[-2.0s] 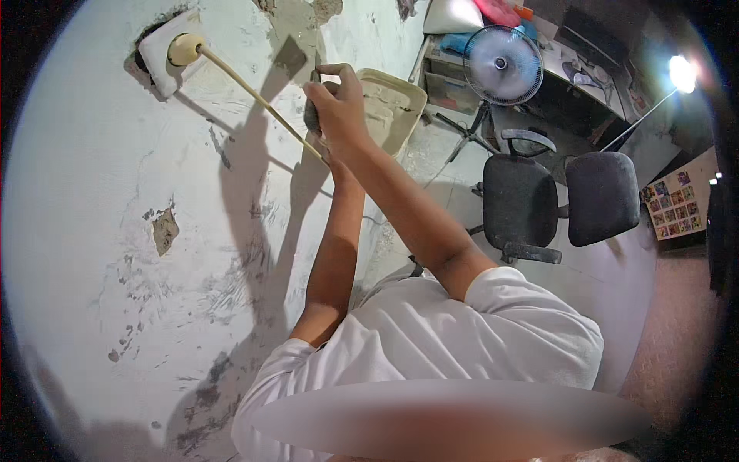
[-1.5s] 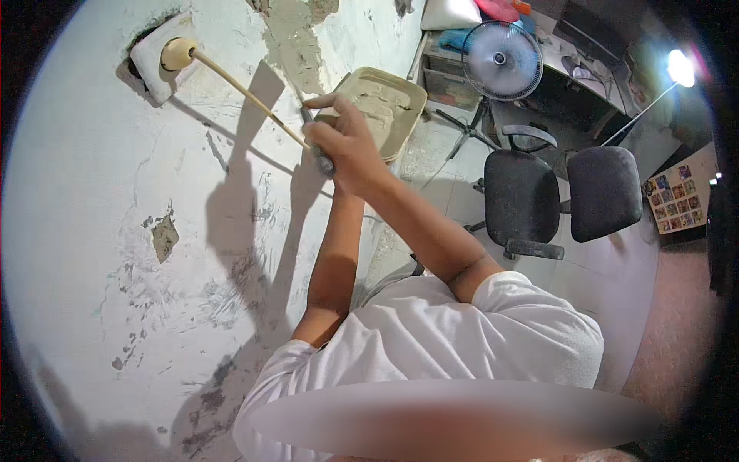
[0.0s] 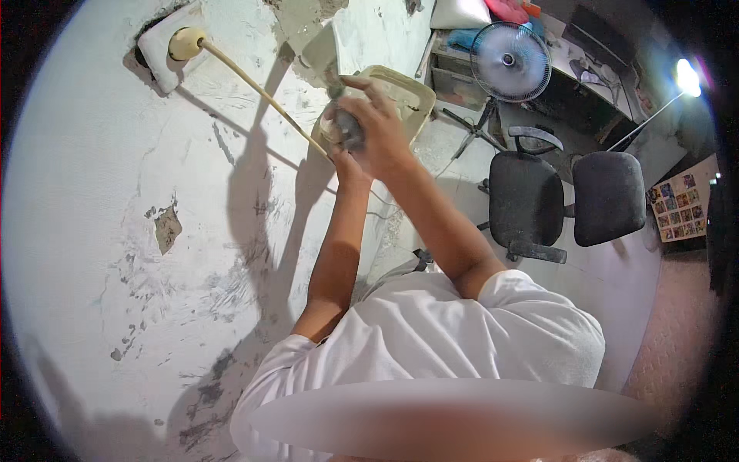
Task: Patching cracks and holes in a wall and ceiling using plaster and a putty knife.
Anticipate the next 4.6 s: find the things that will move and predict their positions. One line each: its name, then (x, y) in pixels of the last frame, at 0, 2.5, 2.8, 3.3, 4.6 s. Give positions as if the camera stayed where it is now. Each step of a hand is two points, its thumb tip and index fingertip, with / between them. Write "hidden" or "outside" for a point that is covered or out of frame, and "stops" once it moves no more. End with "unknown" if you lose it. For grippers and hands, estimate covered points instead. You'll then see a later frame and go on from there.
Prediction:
metal putty knife with dark handle: (335, 85) (325, 119) (346, 128) (327, 110) (359, 87)
beige plastic tray of plaster: (390, 110) (381, 128) stops
left hand: (338, 124)/(349, 107) (359, 166)/(355, 149) (354, 165)/(354, 152) (363, 165)/(353, 146) (353, 152)/(352, 137)
right hand: (339, 114)/(342, 87) (344, 130)/(335, 122) (360, 137)/(354, 129) (345, 122)/(338, 114) (365, 116)/(361, 96)

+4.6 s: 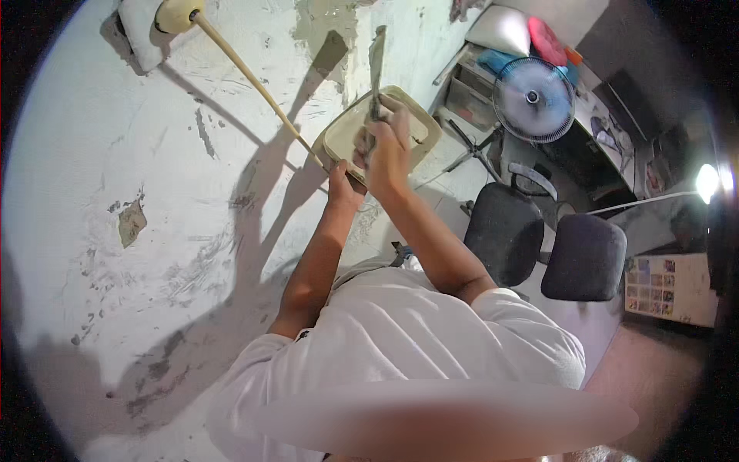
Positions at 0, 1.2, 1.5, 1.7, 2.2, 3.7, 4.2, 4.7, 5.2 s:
metal putty knife with dark handle: (376, 92) (311, 57) (302, 118) (364, 153) (417, 166) (433, 141) (420, 123) (420, 119) (335, 36)
left hand: (348, 152)/(351, 134) (354, 142)/(367, 129) (354, 141)/(366, 129) (350, 152)/(361, 139) (350, 155)/(358, 137) (351, 156)/(359, 130) (350, 147)/(358, 127) (349, 150)/(356, 127) (350, 143)/(356, 140)
right hand: (373, 126)/(375, 101) (307, 65)/(324, 60) (297, 136)/(310, 121) (369, 171)/(371, 152) (432, 170)/(423, 164) (458, 158)/(445, 146) (447, 156)/(432, 131) (439, 154)/(431, 129) (327, 60)/(341, 30)

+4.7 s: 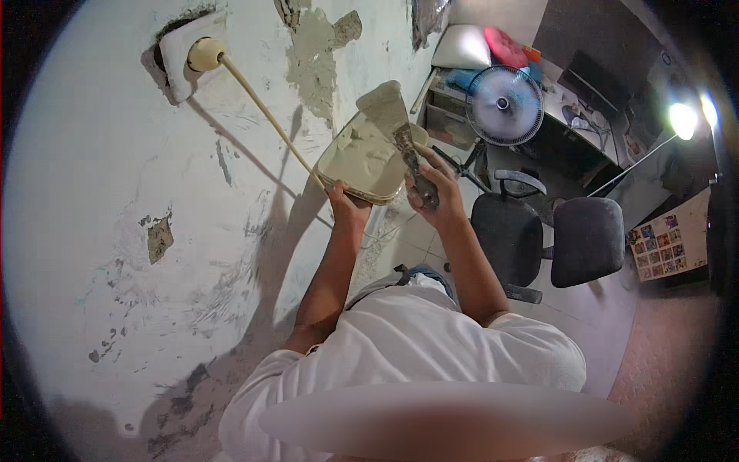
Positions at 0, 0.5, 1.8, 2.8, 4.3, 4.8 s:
metal putty knife with dark handle: (402, 137) (321, 75) (301, 64) (276, 69) (278, 71) (299, 70)
left hand: (346, 180)/(348, 160) (346, 172)/(350, 169) (329, 179)/(340, 175) (341, 164)/(350, 167) (339, 165)/(352, 157) (341, 170)/(342, 174)
right hand: (424, 163)/(414, 145) (318, 96)/(325, 71) (291, 87)/(300, 67) (268, 98)/(276, 73) (287, 103)/(288, 71) (302, 89)/(312, 68)

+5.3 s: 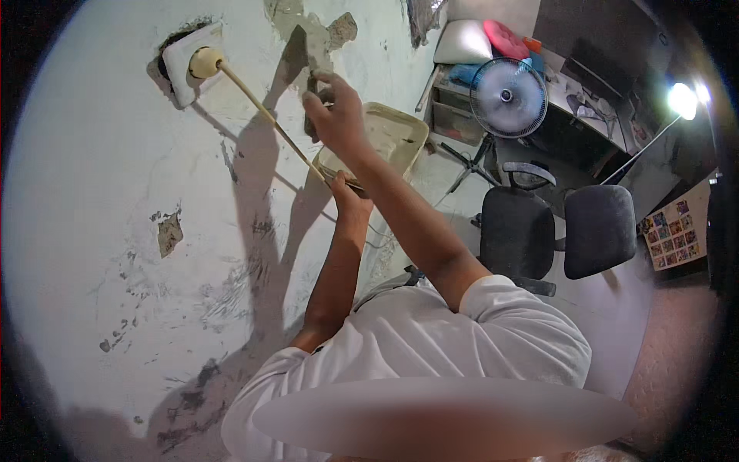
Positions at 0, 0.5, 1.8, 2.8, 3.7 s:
metal putty knife with dark handle: (313, 79) (316, 95) (388, 124) (336, 38) (243, 58)
beige plastic tray of plaster: (379, 147) (374, 149) (363, 157) (359, 156) (371, 150)
left hand: (338, 171)/(343, 175) (340, 168)/(345, 156) (343, 177)/(345, 157) (342, 178)/(341, 159) (338, 174)/(347, 182)
right hand: (298, 104)/(306, 83) (322, 129)/(318, 100) (411, 137)/(399, 128) (334, 49)/(338, 32) (245, 89)/(250, 66)

